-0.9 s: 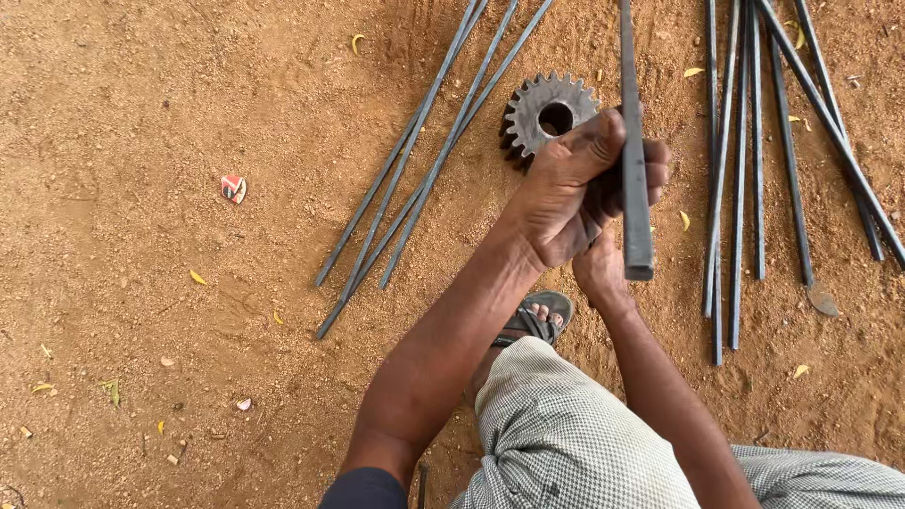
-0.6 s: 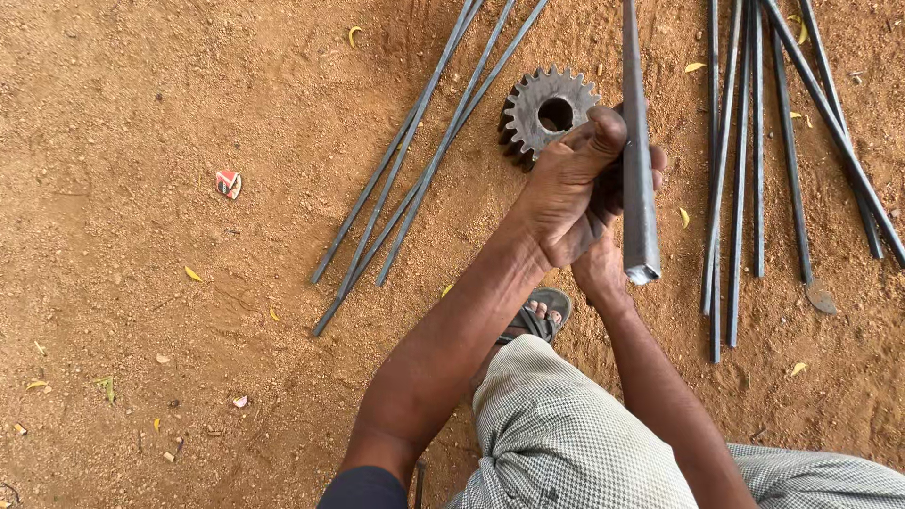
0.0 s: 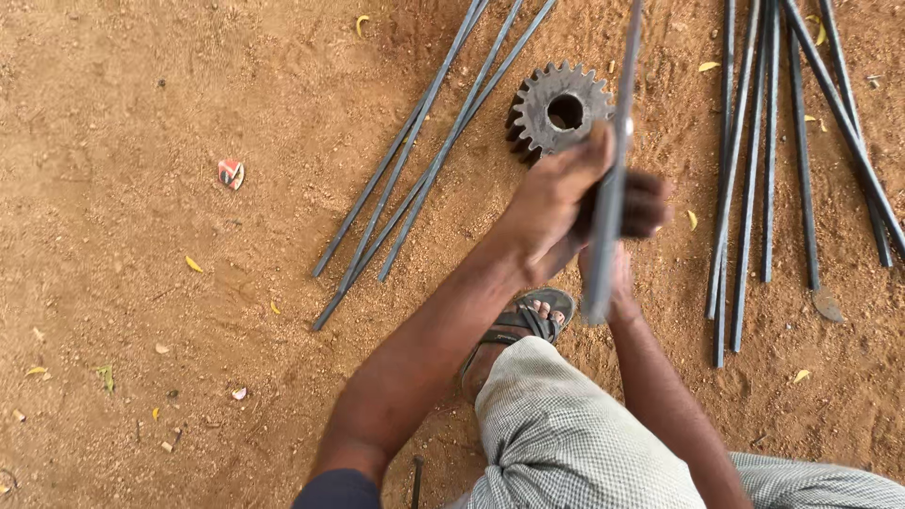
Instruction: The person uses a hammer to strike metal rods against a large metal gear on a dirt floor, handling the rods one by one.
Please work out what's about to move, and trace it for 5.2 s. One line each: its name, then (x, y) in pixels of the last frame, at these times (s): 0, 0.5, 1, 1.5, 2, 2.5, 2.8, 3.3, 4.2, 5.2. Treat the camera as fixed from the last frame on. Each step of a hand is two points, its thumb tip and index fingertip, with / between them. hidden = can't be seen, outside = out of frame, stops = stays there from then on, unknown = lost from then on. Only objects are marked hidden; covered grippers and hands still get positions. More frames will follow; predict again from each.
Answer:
long square metal rod: (619, 141) (559, 123) (557, 128) (555, 133) (608, 128) (644, 141) (649, 145) (650, 144) (558, 165) (549, 161)
hammer with dark handle: (600, 184) (628, 144) (592, 112) (608, 155) (608, 155) hidden hidden hidden (603, 187) (610, 173)
left hand: (593, 145)/(628, 175) (480, 270)/(474, 247) (474, 292)/(468, 262) (460, 310)/(455, 288) (584, 172)/(604, 193) (617, 120)/(662, 142) (619, 119)/(660, 136) (622, 121)/(660, 130) (533, 245)/(530, 264) (500, 268)/(502, 291)
right hand: (581, 230)/(584, 226) (593, 216)/(598, 225) (584, 182)/(591, 194) (593, 204)/(597, 215) (588, 210)/(588, 207) (575, 233)/(599, 199) (578, 231)/(603, 220) (569, 231)/(599, 223) (588, 230)/(592, 240) (592, 216)/(601, 228)

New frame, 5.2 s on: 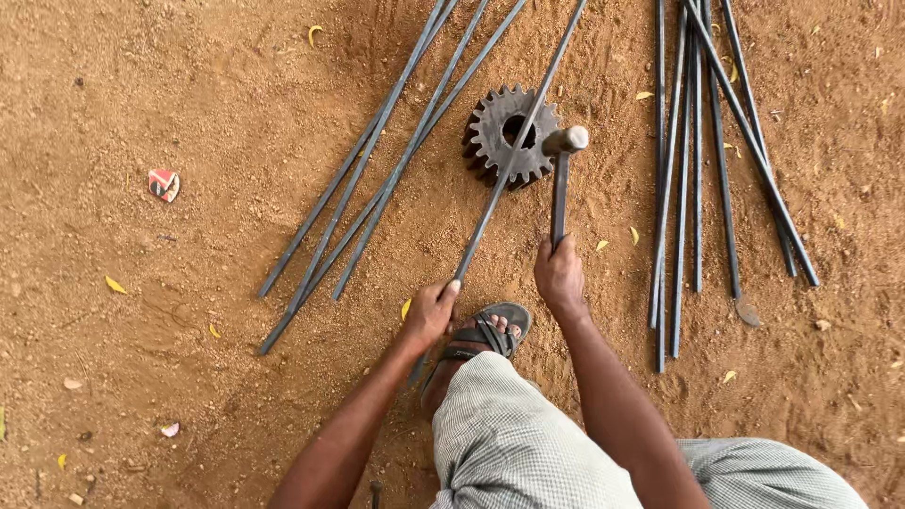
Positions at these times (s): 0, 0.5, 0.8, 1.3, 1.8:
long square metal rod: (503, 178) (572, 131) (589, 135) (569, 138) (553, 141)
hammer with dark handle: (560, 191) (559, 207) (559, 218) (558, 235) (563, 200)
left hand: (458, 282)/(460, 305) (554, 132)/(576, 148) (566, 104)/(589, 120) (570, 104)/(580, 124) (552, 144)/(558, 170)

